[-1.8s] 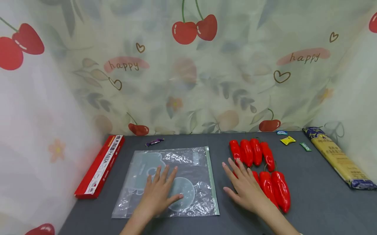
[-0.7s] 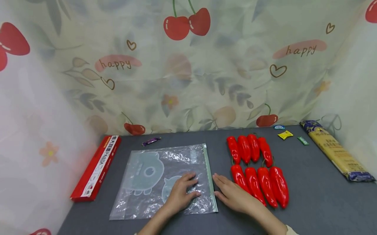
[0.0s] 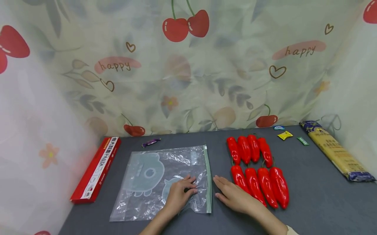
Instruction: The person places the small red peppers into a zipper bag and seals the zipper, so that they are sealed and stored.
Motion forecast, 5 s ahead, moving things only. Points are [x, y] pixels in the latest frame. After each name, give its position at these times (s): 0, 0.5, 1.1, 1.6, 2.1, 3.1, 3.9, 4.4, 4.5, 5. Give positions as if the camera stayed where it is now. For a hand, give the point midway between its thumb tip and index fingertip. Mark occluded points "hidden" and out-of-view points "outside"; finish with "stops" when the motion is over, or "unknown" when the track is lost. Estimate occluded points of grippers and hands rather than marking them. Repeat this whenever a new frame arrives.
small red pepper: [240, 181] [240, 181] [240, 181] [240, 181] [240, 181] [240, 181] [241, 185] [241, 188] [240, 188] [234, 188]
left hand: [197, 185] [196, 181] [191, 176] [184, 174] stops
right hand: [213, 184] [209, 182] [207, 185] [207, 183] [206, 187] [234, 162] [228, 163] [226, 165] [226, 164] [227, 158]

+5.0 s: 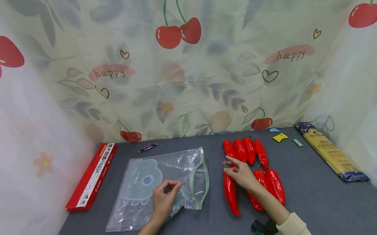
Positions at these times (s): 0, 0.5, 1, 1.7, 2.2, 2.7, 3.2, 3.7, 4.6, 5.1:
small red pepper: [230, 192] [216, 180] [205, 179] [206, 180] [201, 184] [205, 172] [180, 181] [169, 184] stops
right hand: [224, 161] [224, 153] [218, 159] [226, 159] [221, 164] [227, 160] [205, 174] [199, 176] [241, 168] [241, 170]

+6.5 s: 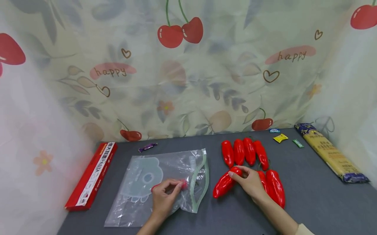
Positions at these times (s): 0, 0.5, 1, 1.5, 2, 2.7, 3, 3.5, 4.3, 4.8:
small red pepper: [226, 183] [210, 168] [205, 172] [199, 175] [178, 173] [175, 172] stops
right hand: [230, 167] [223, 162] [224, 160] [222, 163] [203, 167] [206, 167] [224, 162] [252, 164] [250, 166] [247, 168]

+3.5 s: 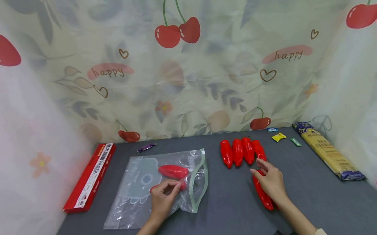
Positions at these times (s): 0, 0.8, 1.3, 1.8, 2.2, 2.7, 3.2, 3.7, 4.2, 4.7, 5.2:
small red pepper: [261, 191] [261, 190] [259, 191] [257, 193] [222, 176] [205, 181] [200, 185] [200, 186] [196, 188] [196, 189] [176, 194]
right hand: [251, 163] [248, 165] [245, 167] [244, 165] [235, 154] [219, 164] [221, 165] [224, 168] [221, 168] [220, 170] [204, 179]

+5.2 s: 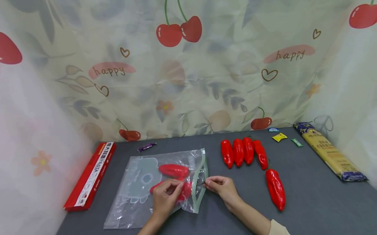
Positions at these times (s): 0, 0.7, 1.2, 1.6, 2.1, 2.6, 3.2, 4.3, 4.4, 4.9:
small red pepper: [177, 193] [165, 198] stops
small red pepper: [276, 189] [276, 189] [276, 189] [276, 189] [275, 189] [275, 190] [262, 186] [203, 180] [200, 180] [199, 181]
right hand: [204, 178] [198, 181] [225, 167] [268, 158] [273, 167] [269, 168] [260, 163] [221, 164] stops

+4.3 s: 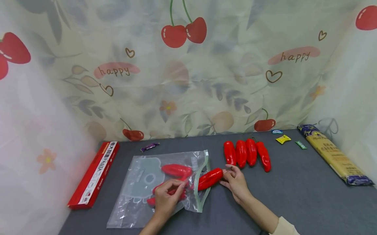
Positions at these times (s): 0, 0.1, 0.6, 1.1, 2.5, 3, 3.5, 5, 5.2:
small red pepper: [206, 181] [203, 181] [202, 182] [181, 185] [170, 187] stops
small red pepper: [230, 153] [230, 153] [230, 153] [230, 153] [230, 153] [225, 157] [228, 158] [199, 179] [193, 181]
right hand: [224, 165] [223, 166] [224, 167] [205, 173] [229, 137] [222, 144] [226, 144] [212, 171] [205, 174]

